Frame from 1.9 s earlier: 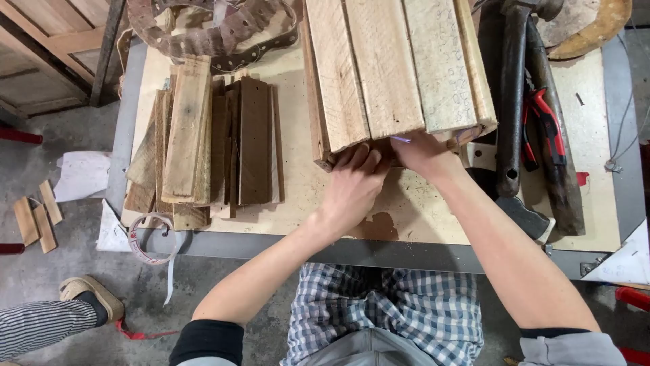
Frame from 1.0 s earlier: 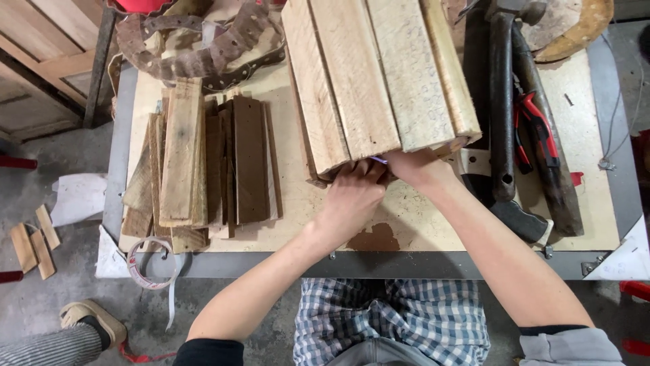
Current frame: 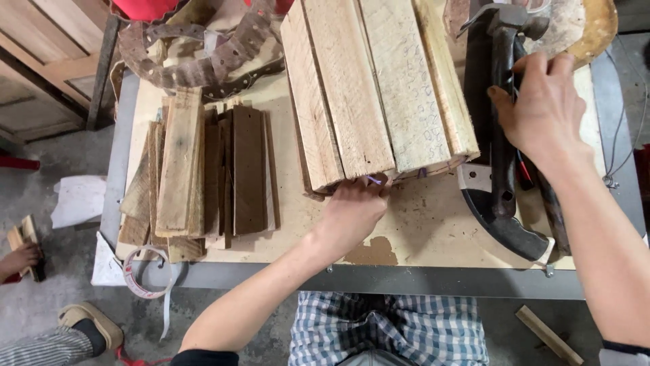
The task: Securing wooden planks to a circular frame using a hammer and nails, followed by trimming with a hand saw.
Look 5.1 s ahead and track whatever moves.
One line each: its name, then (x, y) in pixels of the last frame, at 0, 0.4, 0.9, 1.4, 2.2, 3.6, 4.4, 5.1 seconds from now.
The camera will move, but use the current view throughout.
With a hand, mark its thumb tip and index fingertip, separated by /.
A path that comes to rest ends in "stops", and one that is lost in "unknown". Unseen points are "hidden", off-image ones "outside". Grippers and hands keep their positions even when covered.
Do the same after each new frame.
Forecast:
wooden plank cylinder: (376, 94) (376, 95) (376, 94) (374, 95) (371, 101) (365, 109) (368, 108) (383, 105)
black claw hammer: (503, 102) (503, 102) (562, 88) (545, 122) (513, 119) stops
left hand: (364, 204)/(386, 185) (363, 202)/(391, 185) (366, 207)/(387, 186) (360, 201)/(390, 185) (359, 195)/(383, 191) (369, 193)/(377, 180) (386, 191)/(373, 195) (359, 200)/(369, 200)
right hand: (493, 91)/(524, 66) (484, 80)/(520, 59) (552, 37)/(554, 34) (517, 89)/(546, 54) (523, 81)/(564, 56) (399, 191)/(405, 170) (397, 202)/(399, 183) (402, 192)/(398, 184)

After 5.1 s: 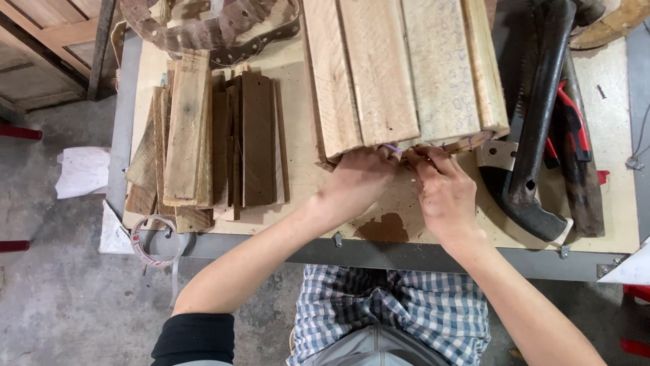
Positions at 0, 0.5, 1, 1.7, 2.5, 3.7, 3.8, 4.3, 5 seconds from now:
wooden plank cylinder: (401, 73) (408, 69) (417, 56) (427, 61) (424, 63) (401, 65) stops
left hand: (370, 174)/(381, 175) (382, 170)/(388, 170) (367, 249)/(416, 224) (73, 241)/(78, 237) (144, 197)/(93, 175) (334, 153)/(326, 79) (338, 153)/(323, 83) (334, 149)/(320, 78) (333, 158)/(321, 81)
right hand: (416, 168)/(411, 159) (415, 173)/(408, 160) (422, 177)/(409, 155) (419, 169)/(405, 152) (411, 164)/(405, 153) (423, 177)/(406, 154) (425, 182)/(408, 152) (598, 92)/(612, 89) (625, 103)/(622, 101)

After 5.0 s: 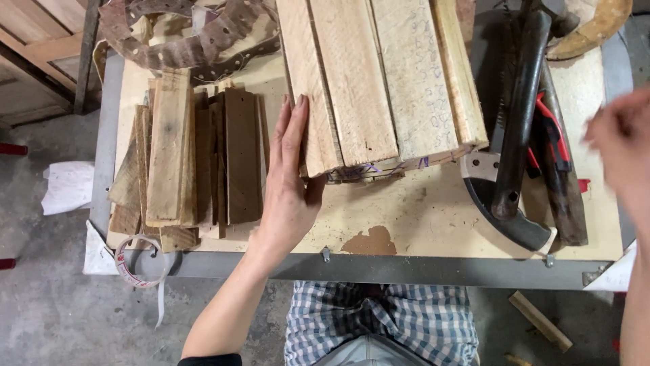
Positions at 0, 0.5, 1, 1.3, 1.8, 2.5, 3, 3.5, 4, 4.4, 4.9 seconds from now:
wooden plank cylinder: (380, 85) (383, 87) (378, 91) (377, 91) (360, 86) (361, 91) (365, 98) (362, 99) (381, 100) (386, 96) (385, 97)
left hand: (318, 176)/(301, 104) (334, 178)/(304, 110) (372, 187)/(379, 175) (383, 182)/(368, 189) (371, 183)/(375, 165) (372, 185)/(365, 178) (380, 179)/(370, 187) (392, 177)/(372, 194) (378, 167)/(369, 187) (393, 164)/(385, 184) (386, 168)/(380, 196)
right hand: (604, 114)/(600, 112) (407, 163)/(412, 181) (406, 159)/(402, 168) (401, 158)/(405, 186) (398, 172)/(391, 165) (408, 177)/(408, 190) (403, 174)/(403, 180) (401, 169)/(399, 171) (405, 151)/(395, 160) (413, 164)/(403, 172) (416, 173)/(405, 181)

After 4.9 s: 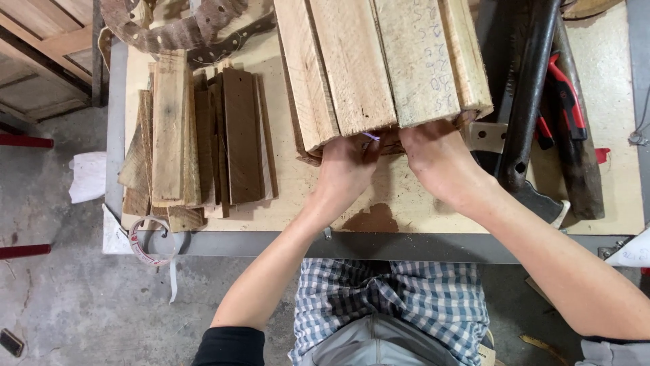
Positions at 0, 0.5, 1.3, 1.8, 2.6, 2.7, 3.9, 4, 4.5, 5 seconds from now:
wooden plank cylinder: (381, 67) (376, 69) (381, 71) (372, 70) (365, 51) (365, 49) (354, 46) stops
black claw hammer: (531, 77) (531, 77) (531, 77) (531, 77) (531, 77) (531, 77) (550, 54) (566, 46) (534, 254) (436, 195)
left hand: (384, 143)/(378, 172) (391, 144)/(378, 150) (381, 138)/(382, 143) (386, 141)/(391, 141) (384, 145)/(384, 145) (382, 145)/(384, 147) (379, 141)/(374, 150) stops
right hand: (415, 147)/(405, 156) (413, 148)/(401, 155) (415, 145)/(402, 155) (419, 146)/(398, 159) (414, 134)/(395, 129) (395, 139)/(390, 136) (526, 71)/(554, 30) (541, 65)/(566, 23) (519, 292)/(544, 219) (416, 213)/(428, 155)

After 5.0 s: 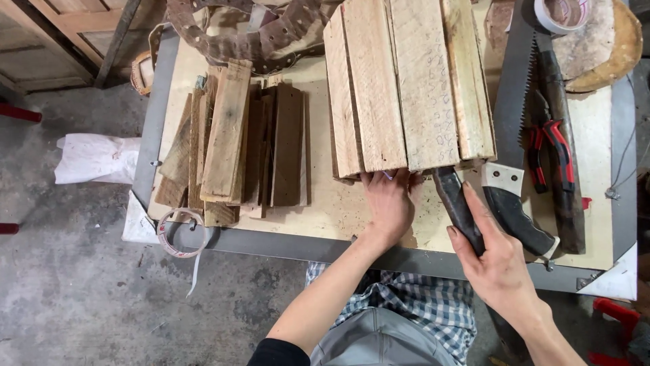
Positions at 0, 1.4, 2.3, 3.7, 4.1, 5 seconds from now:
black claw hammer: (467, 222) (471, 214) stops
right hand: (451, 235)/(466, 188) (463, 231)/(465, 177) (468, 234)/(471, 177) stops

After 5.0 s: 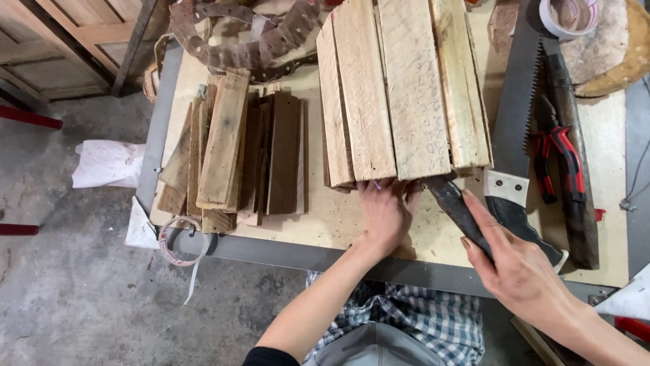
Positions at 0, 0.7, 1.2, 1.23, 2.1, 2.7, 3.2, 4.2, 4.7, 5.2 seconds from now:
black claw hammer: (467, 222) (463, 219) (466, 219) (466, 220) (460, 223) (468, 225) (465, 226) (537, 266) (558, 182) (551, 182)
right hand: (467, 251)/(467, 194) (465, 250)/(468, 194) (467, 250)/(468, 195) (467, 250)/(469, 195) (459, 251)/(463, 196) (467, 256)/(472, 201) (464, 258)/(471, 205) (536, 287)/(538, 240) (539, 182)/(545, 139) (523, 178)/(526, 137)

